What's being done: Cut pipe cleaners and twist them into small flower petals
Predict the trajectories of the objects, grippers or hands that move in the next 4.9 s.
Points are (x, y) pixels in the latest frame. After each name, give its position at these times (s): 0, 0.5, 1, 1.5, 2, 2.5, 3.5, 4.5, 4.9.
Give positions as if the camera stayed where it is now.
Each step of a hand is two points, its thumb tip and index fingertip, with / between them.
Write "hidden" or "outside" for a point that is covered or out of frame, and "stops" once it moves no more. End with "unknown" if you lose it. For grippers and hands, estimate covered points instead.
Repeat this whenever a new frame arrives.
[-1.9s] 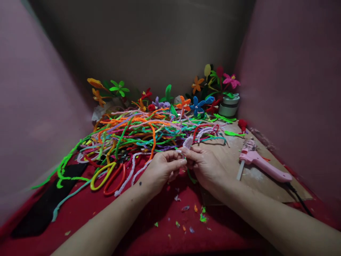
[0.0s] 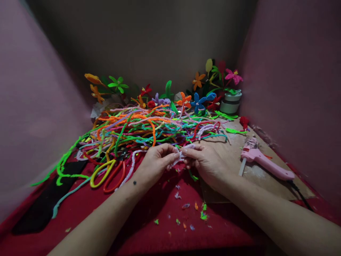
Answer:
right hand: (183, 150)/(182, 153) (182, 152)/(182, 156) (181, 152)/(180, 158) (182, 153)/(180, 155) (181, 156)/(182, 159) (183, 150)/(184, 153) (181, 148)/(180, 151) (185, 160)/(186, 161) (183, 156)/(180, 153)

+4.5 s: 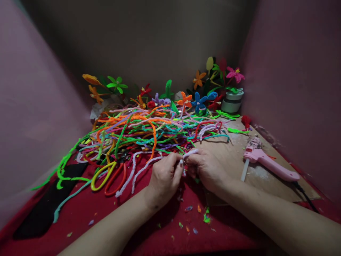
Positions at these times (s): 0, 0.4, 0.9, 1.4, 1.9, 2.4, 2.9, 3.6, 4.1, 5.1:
left hand: (181, 162)/(184, 163) (181, 157)/(181, 160) (187, 159)/(183, 169) (185, 156)/(184, 162) (181, 153)/(180, 153) (186, 169)/(192, 166) (185, 160)/(185, 166) (178, 157)/(180, 156) (182, 161)/(182, 169) (184, 159)/(183, 167)
right hand: (187, 162)/(188, 163) (185, 158)/(182, 155) (188, 149)/(187, 157) (186, 148)/(184, 156) (182, 156)/(184, 161) (185, 156)/(186, 159) (185, 154)/(182, 157) (185, 152)/(189, 158) (184, 154)/(185, 158) (184, 153)/(185, 158)

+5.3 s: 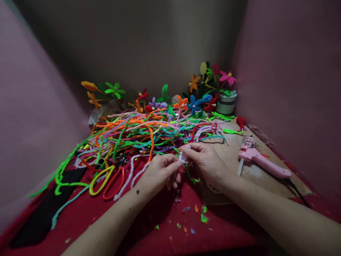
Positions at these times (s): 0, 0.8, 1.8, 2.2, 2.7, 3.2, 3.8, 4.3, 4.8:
lilac pipe cleaner petal: (184, 154) (185, 152) (203, 122) hidden hidden hidden hidden hidden hidden
long lilac pipe cleaner: (131, 173) (131, 173) (131, 173) (131, 173) (131, 173) (112, 160) (151, 164) (167, 157) (158, 155)
left hand: (185, 161)/(182, 169) (183, 160)/(181, 165) (199, 124)/(197, 126) (131, 131)/(132, 131) (135, 171)/(131, 164) (114, 169)/(114, 164) (156, 176)/(156, 176) (151, 172)/(157, 160) (121, 142)/(126, 138)
right hand: (183, 148)/(181, 156) (185, 150)/(178, 154) (154, 227)/(162, 211) (169, 219)/(169, 223) (166, 219)/(162, 222) (167, 216)/(163, 219) (168, 164)/(160, 161) (185, 144)/(184, 143) (190, 134)/(189, 133)

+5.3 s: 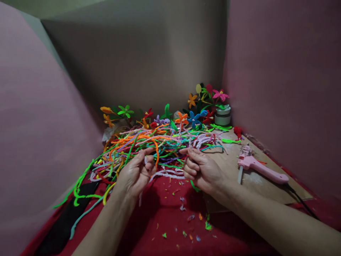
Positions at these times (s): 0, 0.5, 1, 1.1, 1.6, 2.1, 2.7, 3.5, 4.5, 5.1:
long lilac pipe cleaner: (168, 175) (173, 192) (167, 164) (166, 164) (164, 172) (169, 167) (171, 167) (170, 172) (171, 173) (174, 174)
scissors with yellow and red handles: (111, 189) (111, 189) (111, 189) (111, 189) (111, 189) (111, 189) (111, 189) (124, 185) (152, 201) (158, 193)
left hand: (148, 152)/(153, 150) (172, 157)/(175, 160) (154, 149)/(155, 154) (153, 149)/(153, 155) (151, 151)/(151, 157) (171, 164)/(171, 164) (170, 163)/(172, 165) (128, 179)/(126, 180) (140, 209)/(148, 188) (146, 200)/(154, 182)
right hand: (188, 149)/(183, 152) (175, 165)/(177, 170) (174, 167)/(172, 174) (172, 170)/(171, 175) (169, 181)/(174, 186) (175, 173)/(177, 177) (174, 171)/(174, 176) (179, 170)/(178, 173) (178, 174)/(179, 177) (179, 175)/(179, 181)

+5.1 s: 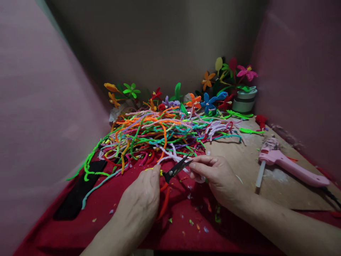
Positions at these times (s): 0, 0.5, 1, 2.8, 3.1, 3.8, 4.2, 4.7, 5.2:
long lilac pipe cleaner: (184, 162) (184, 163) (183, 163) (182, 161) (182, 160) (186, 156) (185, 151) (189, 149) (185, 153)
scissors with yellow and red handles: (164, 180) (165, 180) (165, 180) hidden (126, 175) (129, 169) stops
right hand: (190, 164)/(189, 171) (189, 166)/(188, 172) (188, 166)/(188, 173) (189, 162)/(189, 164) (190, 162)/(189, 164) (189, 163)/(187, 163) (188, 162)/(187, 167) (195, 153)/(192, 155) (191, 155)/(189, 159)

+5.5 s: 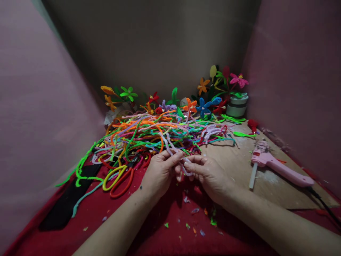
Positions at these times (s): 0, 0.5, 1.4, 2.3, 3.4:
long lilac pipe cleaner: (180, 158) (179, 160) (175, 162) (175, 163) (187, 152)
left hand: (182, 153)/(184, 157) (178, 152)/(182, 157) (172, 148)/(173, 153) (176, 153)/(174, 157) (193, 171)/(191, 181)
right hand: (184, 163)/(182, 166) (178, 173)/(182, 181) (178, 172)/(177, 179) (180, 175)/(187, 184) (187, 162)/(188, 164)

